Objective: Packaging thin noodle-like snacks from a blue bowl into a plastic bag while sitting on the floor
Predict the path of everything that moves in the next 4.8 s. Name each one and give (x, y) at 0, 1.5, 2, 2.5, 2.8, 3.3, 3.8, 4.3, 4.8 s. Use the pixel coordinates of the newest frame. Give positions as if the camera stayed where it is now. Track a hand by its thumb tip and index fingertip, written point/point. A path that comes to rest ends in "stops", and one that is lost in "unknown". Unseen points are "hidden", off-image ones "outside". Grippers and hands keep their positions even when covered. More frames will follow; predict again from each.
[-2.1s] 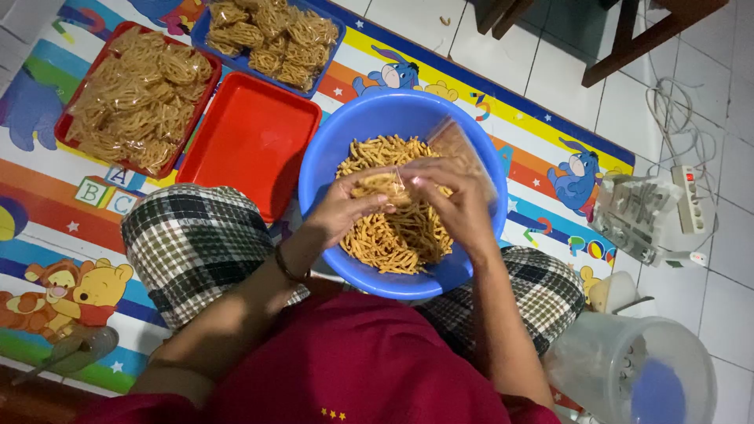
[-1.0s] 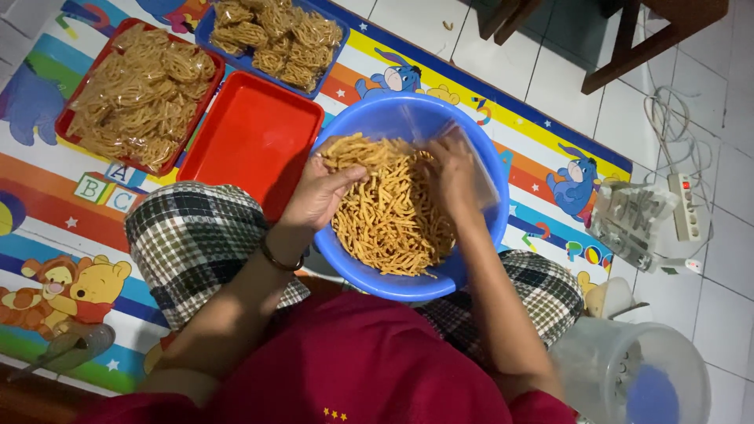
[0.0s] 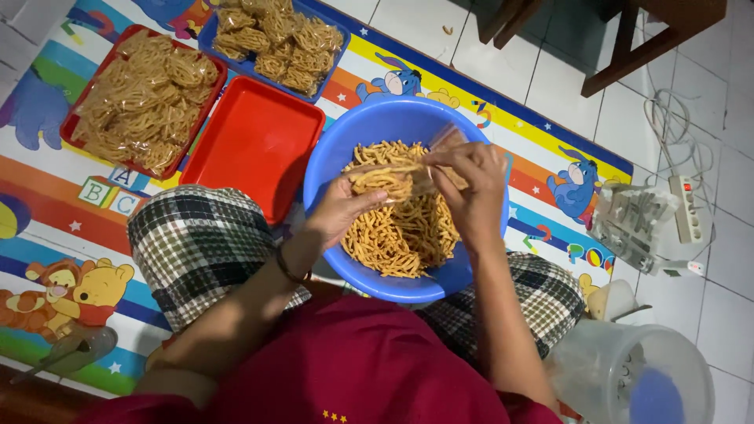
clear plastic bag of noodle snacks: (386, 183) (356, 143) (367, 165) (385, 168) (395, 180) (398, 183) (390, 193) (389, 174) (386, 175)
left hand: (381, 196)/(383, 169) (336, 146)/(345, 122) (344, 150)/(356, 131) (365, 166)/(368, 139) (379, 193)/(382, 163) (387, 193)/(390, 166) (392, 199)/(393, 177) (379, 182)/(380, 159) (379, 189)/(380, 165)
right hand: (428, 166)/(427, 160) (430, 182)/(428, 177) (374, 193)/(390, 187) (434, 198)/(438, 169) (480, 181)/(488, 170) (470, 180)/(477, 179) (422, 181)/(433, 178) (441, 166)/(436, 156) (412, 203)/(408, 202)

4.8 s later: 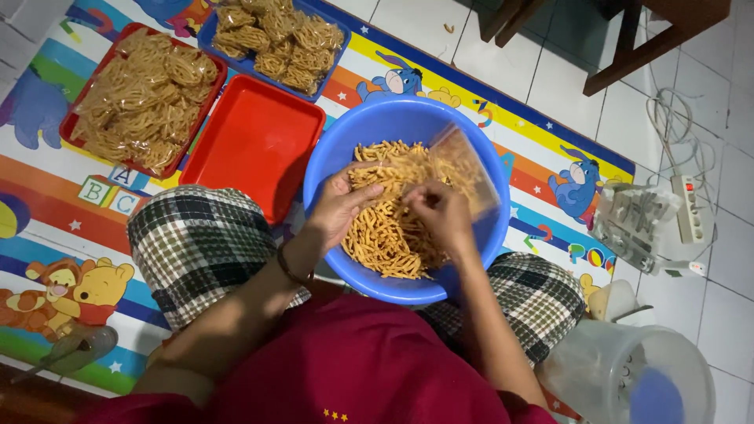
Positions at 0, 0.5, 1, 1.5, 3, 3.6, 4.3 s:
clear plastic bag of noodle snacks: (386, 174) (394, 182) (378, 178) (372, 161) (391, 186) (389, 194) (376, 172)
left hand: (379, 188)/(380, 164) (389, 193)/(388, 166) (382, 189)/(382, 166) (367, 170)/(364, 151) (391, 192)/(396, 169) (364, 166)/(391, 173) (380, 191)/(375, 173)
right hand: (412, 202)/(408, 201) (452, 169)/(462, 167) (411, 176)/(405, 168) (402, 198)/(402, 189) (449, 169)/(447, 141) (417, 184)/(424, 183) (416, 195)/(411, 192)

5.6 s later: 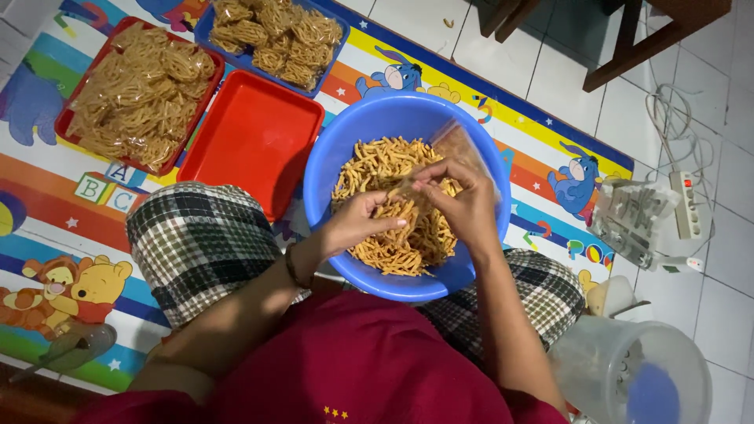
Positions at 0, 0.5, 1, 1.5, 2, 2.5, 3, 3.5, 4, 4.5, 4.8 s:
clear plastic bag of noodle snacks: (396, 210) (397, 210) (396, 211) (393, 202) (387, 200) (393, 220) (395, 229) (393, 224) (400, 218) (406, 218) (409, 220)
left hand: (400, 223)/(403, 205) (401, 227)/(408, 211) (401, 224)/(406, 211) (395, 216)/(405, 194) (371, 166)/(407, 180) (378, 178)/(420, 209) (383, 183)/(421, 209) (404, 252)/(416, 197) (398, 229)/(408, 196) (385, 212)/(409, 199) (386, 215)/(403, 195)
right hand: (412, 186)/(419, 179) (410, 197)/(417, 188) (415, 197)/(414, 192) (414, 201)/(398, 199) (438, 211)/(437, 203) (432, 178)/(441, 168) (403, 214)/(406, 203) (395, 227)/(394, 206) (418, 208)/(419, 190) (423, 200)/(425, 184) (429, 188)/(429, 184)

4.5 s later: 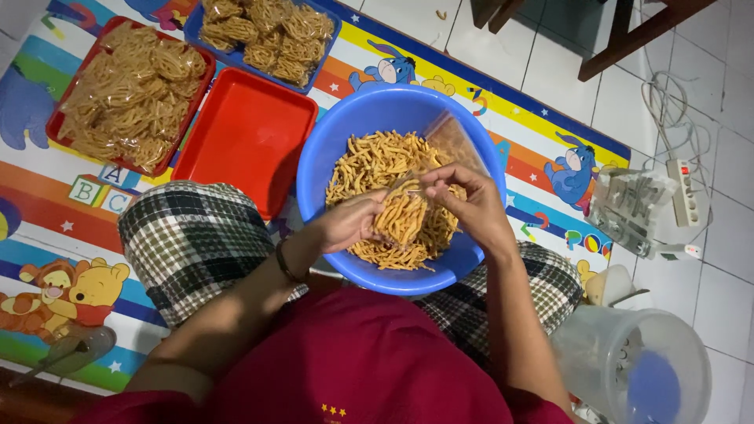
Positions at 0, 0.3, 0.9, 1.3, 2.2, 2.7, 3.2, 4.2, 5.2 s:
clear plastic bag of noodle snacks: (401, 213) (403, 215) (400, 214) (400, 209) (394, 205) (380, 173) (382, 181) (400, 209) (400, 213)
left hand: (380, 207)/(404, 194) (380, 210)/(398, 190) (387, 204)/(403, 189) (395, 228)/(409, 198) (391, 212)/(399, 198) (373, 177)/(381, 154) (387, 195)/(390, 154) (397, 229)/(406, 202) (397, 236)/(406, 201)
right hand: (417, 195)/(418, 178) (422, 183)/(423, 178) (414, 189)/(417, 177) (409, 178)/(415, 169) (406, 180)/(399, 178) (412, 248)/(414, 235) (422, 239)/(421, 236) (419, 181)/(414, 181) (431, 190)/(422, 185)

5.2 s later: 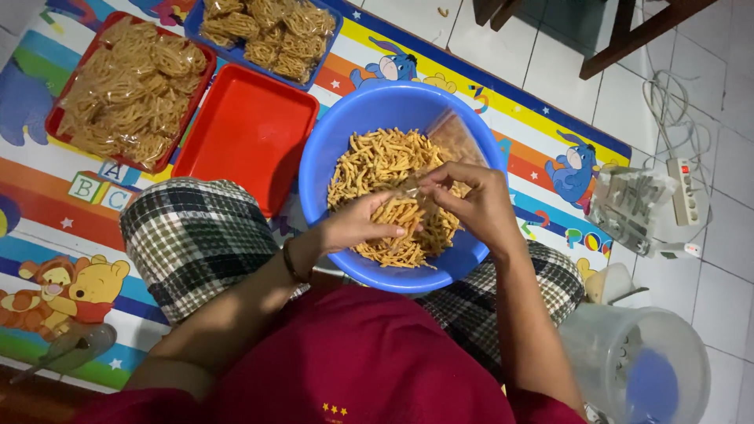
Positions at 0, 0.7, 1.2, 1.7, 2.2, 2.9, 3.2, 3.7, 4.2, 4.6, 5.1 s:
clear plastic bag of noodle snacks: (399, 212) (402, 212) (402, 214) (400, 213) (394, 213) (384, 175) (389, 184) (388, 187) (393, 193) (394, 202) (398, 206)
left hand: (397, 235)/(405, 200) (400, 232)/(405, 195) (402, 233)/(409, 194) (406, 231)/(405, 185) (397, 230)/(402, 191) (388, 193)/(393, 174) (389, 208)/(395, 177) (391, 214)/(393, 179) (391, 219)/(394, 194) (395, 227)/(400, 203) (400, 227)/(397, 205)
right hand: (430, 189)/(421, 184) (432, 193)/(430, 187) (431, 189)/(432, 182) (416, 197)/(417, 190) (416, 185)/(411, 195) (413, 246)/(413, 235) (435, 222)/(436, 216) (449, 213)/(442, 207) (456, 183)/(452, 168) (437, 176)/(432, 161) (422, 190)/(416, 175)

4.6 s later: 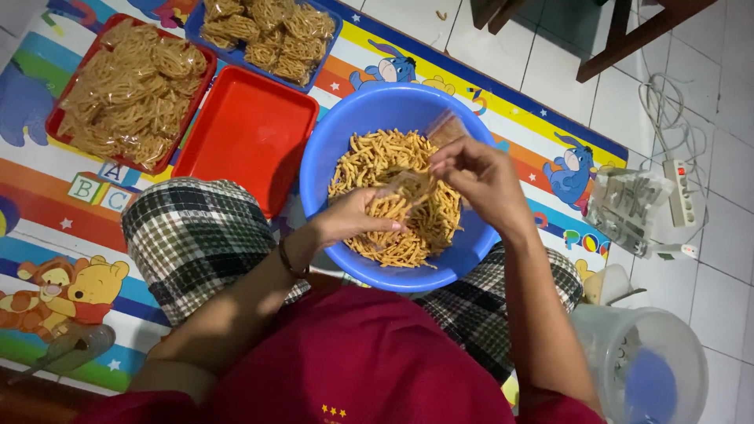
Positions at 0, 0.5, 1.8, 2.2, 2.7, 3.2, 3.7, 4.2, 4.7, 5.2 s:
clear plastic bag of noodle snacks: (395, 201) (398, 205) (384, 219) (382, 218) (377, 198) (346, 162) (367, 199) (379, 213) (377, 219) (364, 217)
left hand: (395, 226)/(400, 202) (400, 226)/(397, 204) (383, 175)/(409, 187) (377, 163)/(401, 187) (383, 154)/(400, 167) (357, 166)/(355, 142) (362, 171)/(383, 176) (368, 183)/(393, 187) (375, 175)/(397, 177) (363, 179)/(387, 185)
right hand: (437, 175)/(433, 160) (423, 189)/(417, 174) (418, 202)/(396, 183) (421, 205)/(390, 185) (437, 171)/(438, 151) (407, 206)/(403, 196) (421, 169)/(424, 149) (397, 185)/(404, 176) (385, 198)/(394, 188) (379, 208)/(377, 206)

